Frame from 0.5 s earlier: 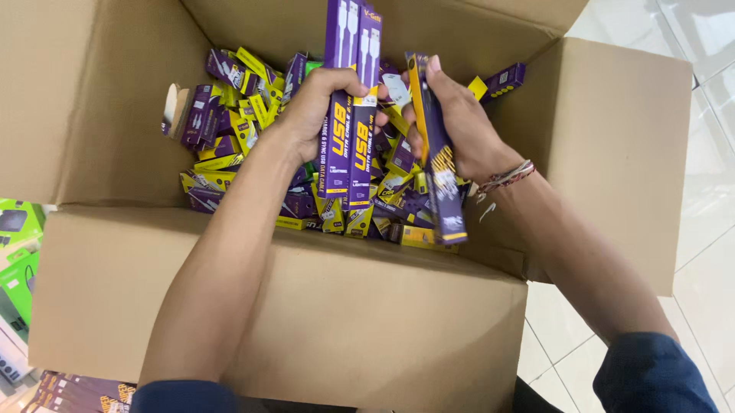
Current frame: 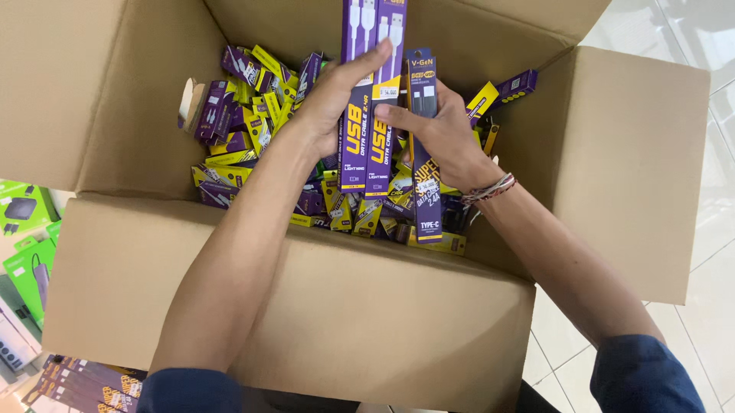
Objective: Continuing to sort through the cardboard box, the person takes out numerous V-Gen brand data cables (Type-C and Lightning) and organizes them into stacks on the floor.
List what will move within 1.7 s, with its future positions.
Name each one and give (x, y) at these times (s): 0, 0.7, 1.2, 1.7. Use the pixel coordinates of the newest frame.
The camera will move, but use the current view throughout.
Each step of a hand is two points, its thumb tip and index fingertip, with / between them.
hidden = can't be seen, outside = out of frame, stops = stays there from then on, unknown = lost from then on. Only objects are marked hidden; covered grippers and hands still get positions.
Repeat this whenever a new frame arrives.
bunch of purple Lightning USB cable boxes: (371, 94) (377, 100) (363, 101) (387, 111)
dark blue Type-C cable box: (425, 147) (427, 135) (456, 107) (423, 130)
left hand: (392, 56)/(403, 73) (410, 76)/(409, 83) (380, 35)/(378, 89) (418, 112)/(424, 94)
right hand: (378, 114)/(393, 101) (386, 108)/(391, 87) (457, 51)/(451, 59) (408, 87)/(414, 74)

